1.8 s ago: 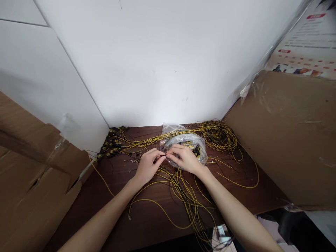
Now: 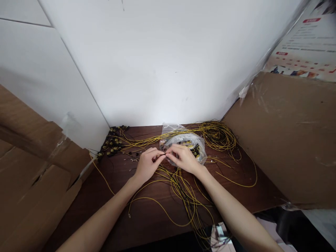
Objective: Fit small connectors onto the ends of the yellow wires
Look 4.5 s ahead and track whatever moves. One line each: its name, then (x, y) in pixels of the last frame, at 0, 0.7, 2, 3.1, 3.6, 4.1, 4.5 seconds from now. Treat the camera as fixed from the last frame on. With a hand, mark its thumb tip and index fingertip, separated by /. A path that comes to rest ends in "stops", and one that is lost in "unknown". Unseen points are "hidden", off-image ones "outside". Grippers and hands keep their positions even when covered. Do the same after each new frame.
right hand: (168, 154)/(167, 155) (168, 156)/(166, 157) (169, 153)/(168, 155) (171, 151)/(169, 151) (175, 150)/(168, 151) (169, 154)/(168, 156) (170, 153)/(168, 154)

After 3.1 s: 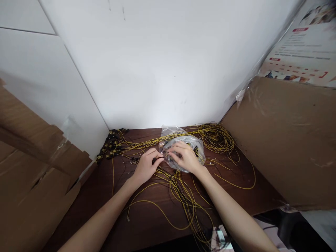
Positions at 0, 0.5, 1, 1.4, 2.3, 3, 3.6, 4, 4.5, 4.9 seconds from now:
right hand: (170, 153)/(168, 154) (174, 152)/(167, 154) (168, 156)/(167, 158) (169, 155)/(167, 156) (167, 159)/(166, 160) (167, 159)/(167, 160) (172, 153)/(171, 154) (166, 159)/(166, 160) (171, 154)/(172, 156) (166, 160)/(168, 161)

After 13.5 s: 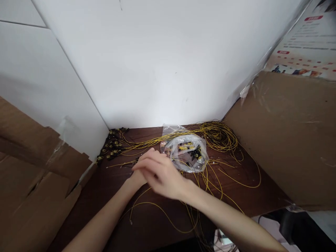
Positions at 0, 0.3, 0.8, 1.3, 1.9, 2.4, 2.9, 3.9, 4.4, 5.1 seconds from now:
yellow wire: (163, 155) (159, 152) (163, 154) (162, 153) (159, 146) (154, 145) (150, 140) (147, 140) (159, 143) (163, 153)
thin black wire sleeve: (165, 157) (165, 156) (164, 154) (163, 153) (169, 143) (171, 140) (176, 137) (177, 136) (168, 142) (163, 153)
left hand: (161, 158)/(164, 158) (159, 156)/(162, 157) (162, 157)/(164, 156) (160, 155)/(162, 153) (154, 150)/(156, 149) (146, 149)/(146, 149) (138, 142)/(139, 141) (132, 143)/(129, 138) (149, 148)/(152, 143) (159, 157)/(162, 154)
right hand: (142, 174)/(129, 175) (163, 153)/(156, 151) (167, 151)/(163, 152) (165, 155)/(164, 154) (173, 143)/(172, 145) (176, 141)/(174, 142) (182, 138)/(180, 139) (183, 139)/(180, 137) (174, 145)/(172, 143) (170, 153)/(165, 154)

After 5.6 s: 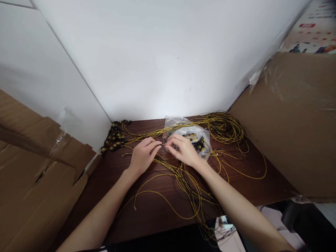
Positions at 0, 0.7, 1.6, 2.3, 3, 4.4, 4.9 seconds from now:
yellow wire: (164, 144) (163, 143) (160, 135) (160, 135) (163, 142) stops
thin black wire sleeve: (163, 144) (163, 143) (174, 132) (177, 130) (165, 142) (156, 144) (154, 143)
left hand: (160, 147)/(162, 144) (160, 148)/(162, 145) (151, 140)/(152, 141) (149, 138)/(150, 143) (157, 144)/(155, 137) (157, 146)/(157, 144) (154, 144)/(154, 143)
right hand: (168, 146)/(168, 148) (167, 147)/(162, 142) (180, 133)/(179, 135) (182, 132)/(181, 134) (172, 144)/(169, 146) (172, 144)/(168, 143) (171, 143)/(168, 143)

